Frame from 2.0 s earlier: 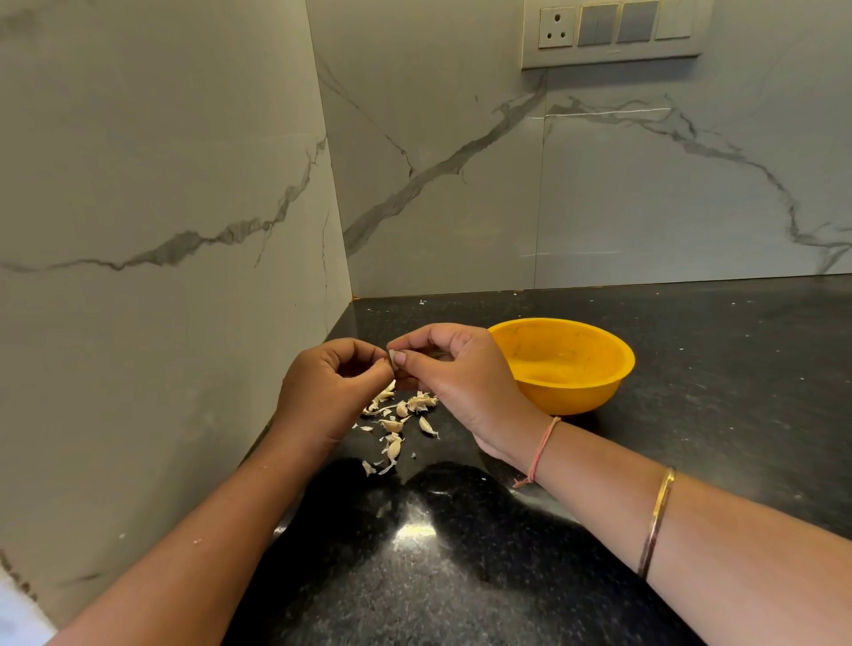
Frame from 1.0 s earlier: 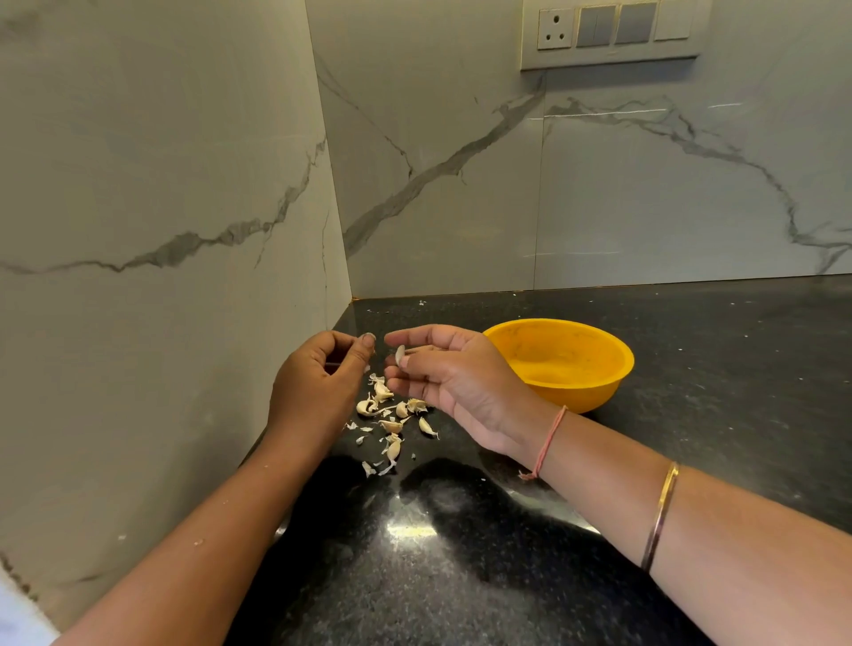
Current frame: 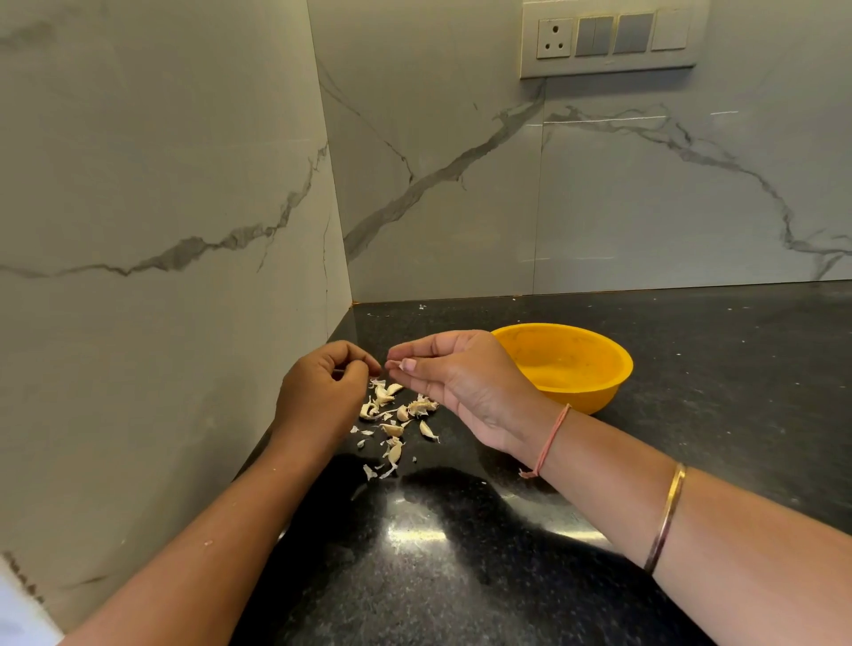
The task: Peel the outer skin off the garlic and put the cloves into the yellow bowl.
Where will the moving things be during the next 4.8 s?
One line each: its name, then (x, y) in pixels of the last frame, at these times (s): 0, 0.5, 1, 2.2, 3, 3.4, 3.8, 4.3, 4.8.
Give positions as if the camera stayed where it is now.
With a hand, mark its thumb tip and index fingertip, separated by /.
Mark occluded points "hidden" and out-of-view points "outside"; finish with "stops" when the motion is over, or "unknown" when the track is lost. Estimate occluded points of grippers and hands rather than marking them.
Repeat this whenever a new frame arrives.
small garlic clove: (401, 365) (459, 347) (509, 332) hidden hidden hidden hidden hidden hidden
curved garlic clove: (427, 430) (427, 430) (427, 430) (402, 391) (403, 382) (407, 376) stops
left hand: (354, 364)/(384, 372) (389, 359)/(394, 365) (388, 370)/(399, 365) (376, 364)/(393, 367) (397, 377)/(403, 380) (388, 369)/(403, 368) (402, 365)/(402, 367) (395, 369)/(389, 354) (396, 368)/(385, 366)
right hand: (401, 370)/(389, 358) (436, 326)/(423, 319) (500, 308)/(516, 327) (411, 391)/(402, 377) (415, 386)/(401, 376) (420, 394)/(408, 380) (395, 382)/(397, 372) (405, 376)/(399, 372) (406, 372)/(395, 368)

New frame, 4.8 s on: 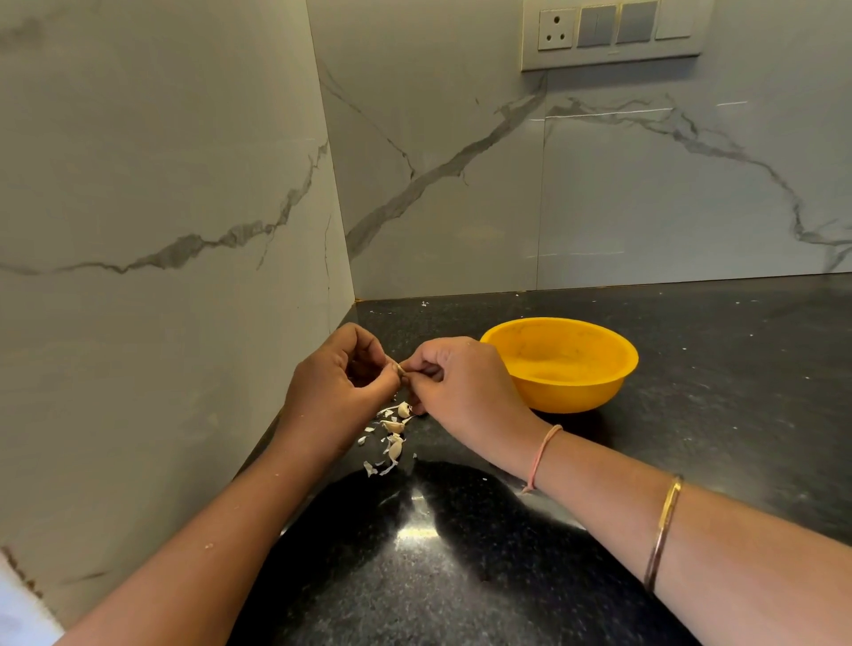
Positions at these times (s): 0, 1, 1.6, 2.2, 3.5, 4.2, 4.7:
curved garlic clove: (401, 370) (390, 362) (398, 360) (394, 364) (393, 358) (390, 366) (402, 345)
left hand: (396, 365)/(385, 363) (383, 363)/(367, 351) (393, 352)/(402, 353) (391, 361)/(401, 363) (385, 355)/(396, 357) (389, 362)/(395, 377) (383, 360)/(388, 353)
right hand: (406, 368)/(396, 364) (396, 372)/(385, 368) (401, 364)/(395, 360) (402, 365)/(400, 375) (401, 360)/(392, 357) (404, 362)/(387, 356) (405, 350)/(390, 335)

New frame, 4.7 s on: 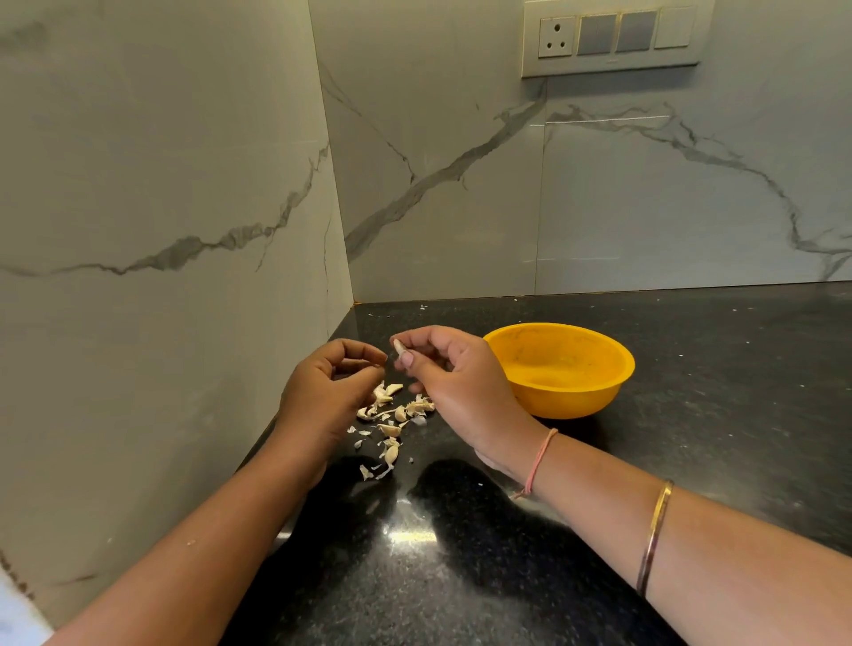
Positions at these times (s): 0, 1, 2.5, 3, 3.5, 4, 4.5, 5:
right hand: (402, 354)/(387, 339) (405, 356)/(397, 350) (399, 358)/(395, 350) (393, 366)/(388, 365) (400, 354)/(392, 349) (397, 361)/(391, 358) (393, 367)/(389, 364) (403, 355)/(396, 347)

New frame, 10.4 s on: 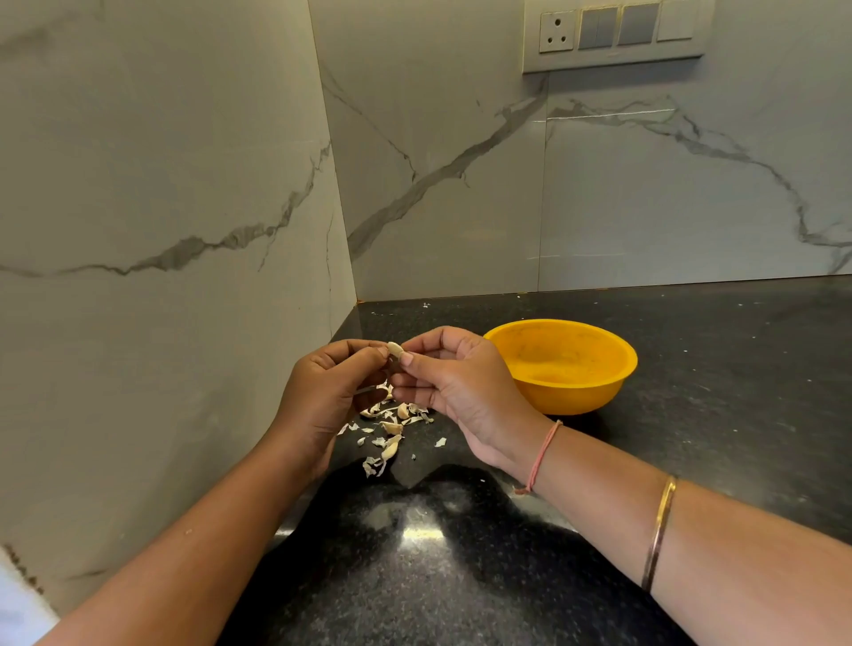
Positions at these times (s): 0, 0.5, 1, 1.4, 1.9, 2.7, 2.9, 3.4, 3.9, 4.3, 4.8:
curved garlic clove: (395, 350) (398, 356) (402, 351) (410, 341) (401, 352) (394, 355) (399, 346) (403, 350) (396, 354) stops
left hand: (385, 349)/(398, 351) (392, 356)/(399, 360) (382, 358)/(389, 364) (367, 358)/(368, 360) (391, 357)/(399, 357) (390, 358)/(402, 361) (390, 354)/(402, 353) (385, 349)/(394, 338) (394, 356)/(398, 354) (391, 364)/(396, 360) (388, 362)/(395, 358)
right hand: (396, 359)/(398, 353) (404, 362)/(385, 353) (402, 353)/(397, 351) (411, 339)/(403, 334) (402, 352)/(397, 348) (400, 356)/(403, 352) (403, 346)/(401, 339) (409, 350)/(403, 339) (395, 362)/(391, 350) stops

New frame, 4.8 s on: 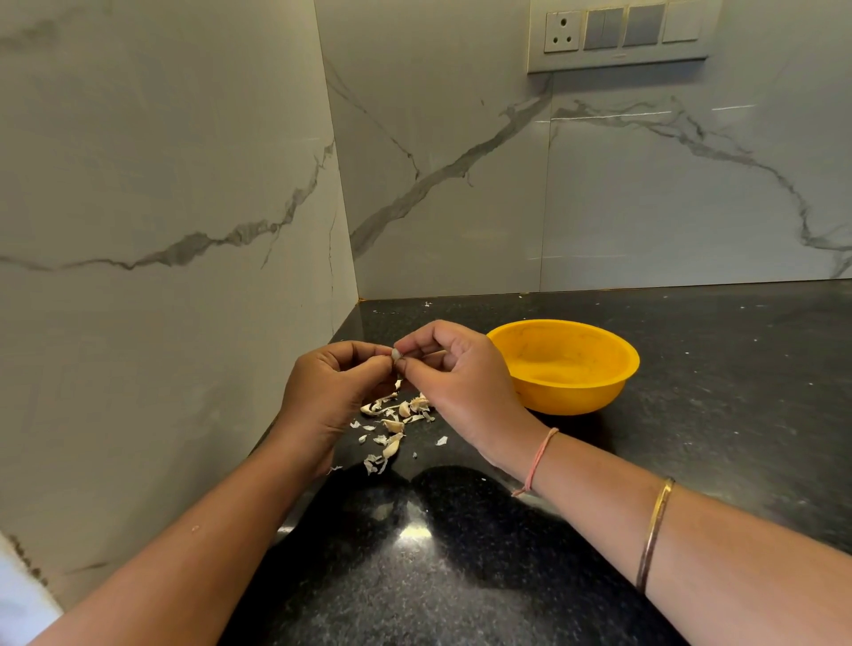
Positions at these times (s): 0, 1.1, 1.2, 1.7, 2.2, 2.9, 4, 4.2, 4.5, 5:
left hand: (390, 360)/(398, 356) (387, 356)/(394, 353) (388, 354)/(393, 351) (397, 355)/(403, 347) (404, 367)/(407, 371) (402, 363)/(406, 370) (390, 350)/(399, 352) (391, 353)/(399, 355) stops
right hand: (395, 360)/(392, 350) (404, 361)/(390, 351) (401, 360)/(391, 351) (412, 351)/(406, 342) (409, 360)/(397, 351) (408, 355)/(394, 341) (396, 360)/(398, 349) stops

